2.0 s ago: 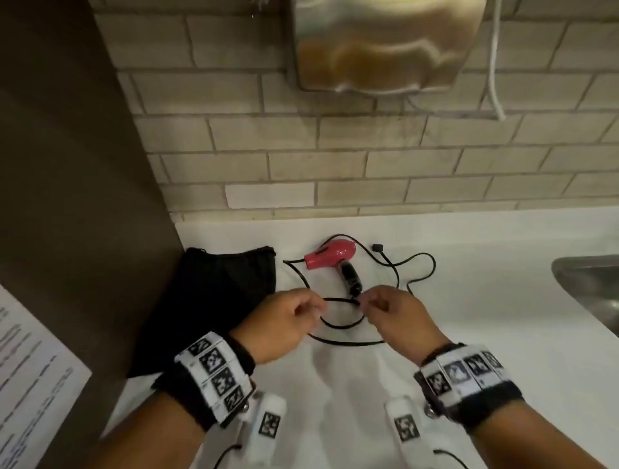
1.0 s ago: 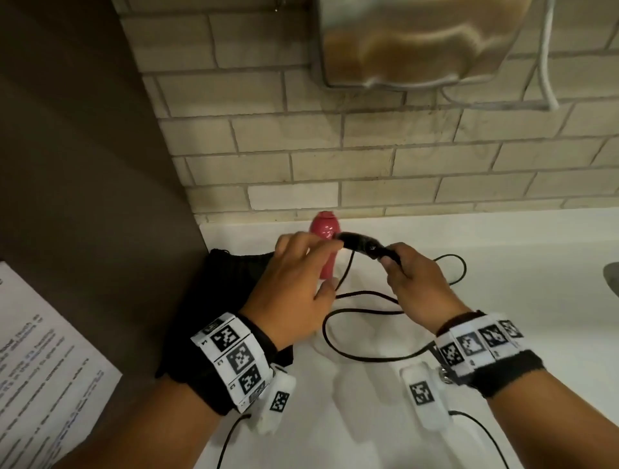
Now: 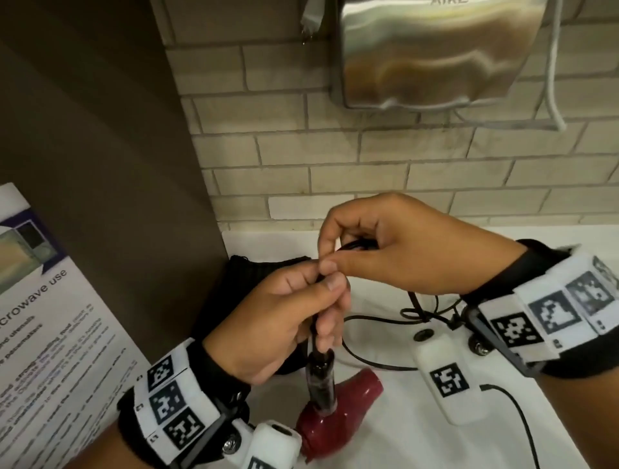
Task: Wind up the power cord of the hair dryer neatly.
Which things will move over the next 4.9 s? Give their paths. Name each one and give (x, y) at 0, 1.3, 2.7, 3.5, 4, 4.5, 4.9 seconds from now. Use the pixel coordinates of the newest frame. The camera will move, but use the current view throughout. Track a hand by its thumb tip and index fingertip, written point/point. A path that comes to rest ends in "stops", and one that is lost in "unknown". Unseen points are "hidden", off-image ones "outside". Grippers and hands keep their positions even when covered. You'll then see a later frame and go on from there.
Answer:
red hair dryer with black cord: (332, 418) (325, 370) (317, 376) (333, 373) (336, 369) (332, 437) (319, 334)
left hand: (342, 284)/(343, 308) (311, 213)/(356, 232) (346, 252)/(355, 303) (295, 221)/(305, 245) (357, 240)/(356, 300) (295, 198)/(287, 246) (345, 234)/(359, 262)
right hand: (323, 258)/(323, 261) (338, 306)/(377, 320) (340, 284)/(338, 280) (347, 328)/(366, 333) (377, 235)/(377, 232) (369, 264)/(352, 275) (357, 301)/(373, 311)

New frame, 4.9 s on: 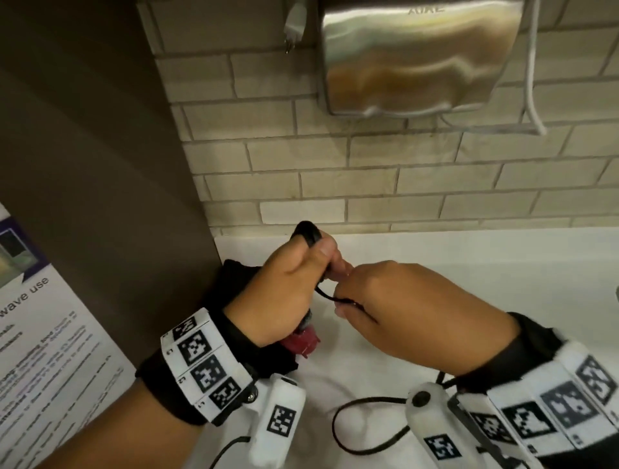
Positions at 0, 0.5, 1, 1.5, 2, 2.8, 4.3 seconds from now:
red hair dryer with black cord: (301, 339) (324, 426) (302, 368) (316, 376) (295, 414) (318, 406) (273, 333)
left hand: (325, 240)/(340, 267) (325, 234)/(318, 293) (266, 202)/(279, 232) (354, 237)/(343, 289) (321, 242)/(286, 288) (375, 296)/(345, 335) (299, 214)/(306, 253)
right hand: (337, 306)/(353, 316) (358, 235)/(358, 237) (341, 309)/(345, 319) (345, 270)/(336, 271) (355, 262)/(373, 293) (409, 184)/(396, 225) (369, 283)/(373, 297)

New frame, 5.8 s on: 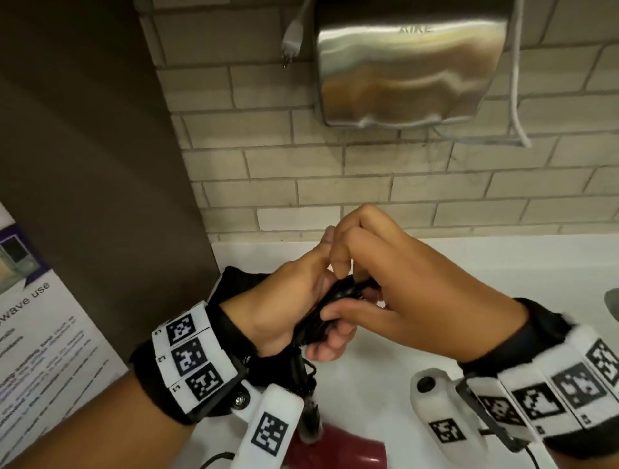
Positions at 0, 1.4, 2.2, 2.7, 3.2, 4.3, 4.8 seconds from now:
red hair dryer with black cord: (327, 448) (319, 371) (285, 393) (295, 414) (279, 400) (294, 400) (262, 408)
left hand: (341, 234)/(356, 323) (342, 294)/(346, 266) (322, 276)/(330, 245) (322, 286)/(321, 233) (311, 284)/(309, 238) (306, 277)/(308, 256) (314, 292)/(326, 289)
right hand: (324, 312)/(333, 277) (340, 236)/(332, 227) (361, 254)/(359, 244) (344, 260)/(321, 263) (347, 258)/(316, 269) (330, 291)/(322, 280) (380, 227)/(377, 223)

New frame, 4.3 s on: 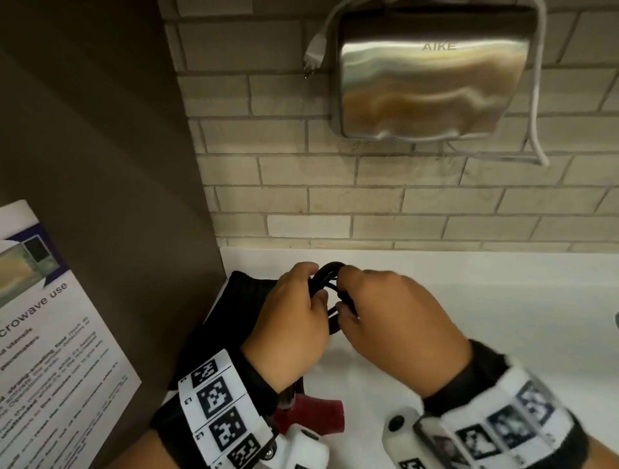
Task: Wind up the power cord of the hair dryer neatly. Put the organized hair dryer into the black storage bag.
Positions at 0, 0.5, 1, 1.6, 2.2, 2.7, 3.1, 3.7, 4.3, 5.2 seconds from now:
red hair dryer with black cord: (308, 413) (279, 421) (270, 406) (286, 410) (312, 412) (355, 384) (359, 348) (359, 351) (348, 342) (348, 342)
black fabric storage bag: (232, 317) (232, 317) (232, 317) (232, 317) (232, 317) (232, 317) (232, 317) (232, 317) (232, 317) (252, 327)
left hand: (321, 287)/(323, 266) (331, 304)/(342, 301) (327, 302)/(342, 293) (347, 302)/(350, 292) (355, 290)/(352, 281) (382, 281)/(378, 274) (319, 324)/(324, 314) (278, 365)/(281, 357) (275, 365)/(277, 356) (243, 333)/(244, 330)
right hand: (345, 302)/(337, 291) (399, 240)/(396, 236) (368, 288)/(341, 281) (362, 316)/(348, 293) (363, 307)/(345, 288) (395, 293)/(383, 268) (439, 299)/(441, 277) (462, 349)/(465, 340) (475, 352)/(460, 338) (279, 347)/(279, 331)

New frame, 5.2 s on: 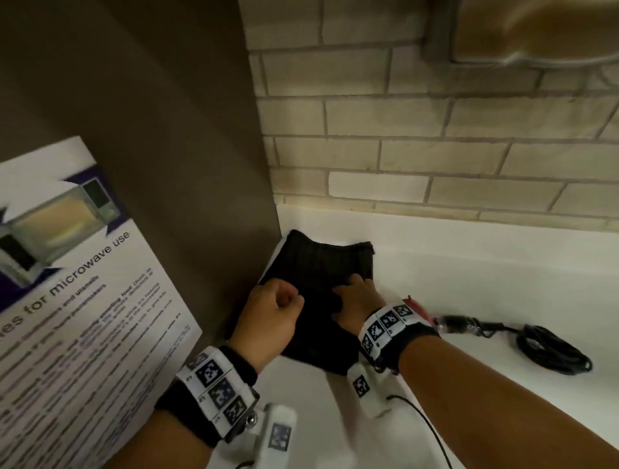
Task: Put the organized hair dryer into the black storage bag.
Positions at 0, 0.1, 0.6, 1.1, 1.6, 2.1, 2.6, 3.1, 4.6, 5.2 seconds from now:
red hair dryer with black cord: (420, 312) (420, 312) (420, 312) (420, 312) (420, 312) (420, 312) (420, 312) (400, 333) (368, 329) (417, 345)
black fabric storage bag: (315, 298) (319, 310) (321, 373) (339, 323) (340, 326) (340, 339) (350, 329) (365, 337) (315, 315) (354, 341)
left hand: (301, 298)/(301, 295) (307, 285)/(306, 286) (338, 276)/(335, 286) (341, 275)/(347, 268) (292, 283)/(328, 256) (302, 305)/(344, 269) (291, 322)/(323, 258) (313, 332)/(339, 267) (329, 378)/(360, 300) (402, 405)/(404, 297)
right hand: (334, 315)/(334, 297) (331, 325)/(333, 315) (350, 341)/(337, 342) (349, 275)/(348, 268) (386, 270)/(387, 288) (363, 305)/(341, 274) (487, 293)/(479, 266) (478, 344)/(472, 318) (455, 315)/(460, 329) (398, 326)/(391, 336)

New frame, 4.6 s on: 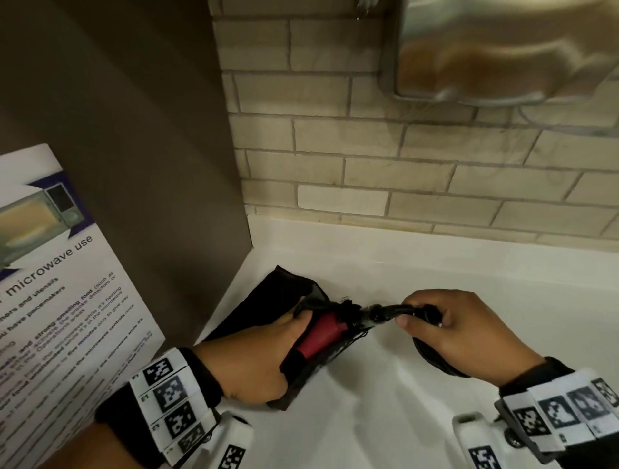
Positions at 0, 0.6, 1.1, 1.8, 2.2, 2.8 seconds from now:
red hair dryer with black cord: (326, 331) (378, 347) hidden hidden hidden hidden
black fabric storage bag: (271, 314) (287, 330) (329, 344) (368, 335) (283, 332) (264, 352)
left hand: (288, 378)/(320, 305) (354, 400)/(357, 300) (338, 326)/(325, 242) (313, 276)/(289, 277) (226, 276)/(208, 284) (238, 266)/(233, 267)
right hand: (401, 315)/(406, 328) (353, 328)/(348, 337) (341, 324)/(315, 340) (418, 207)/(440, 244) (377, 288)/(404, 284) (320, 291)/(308, 290)

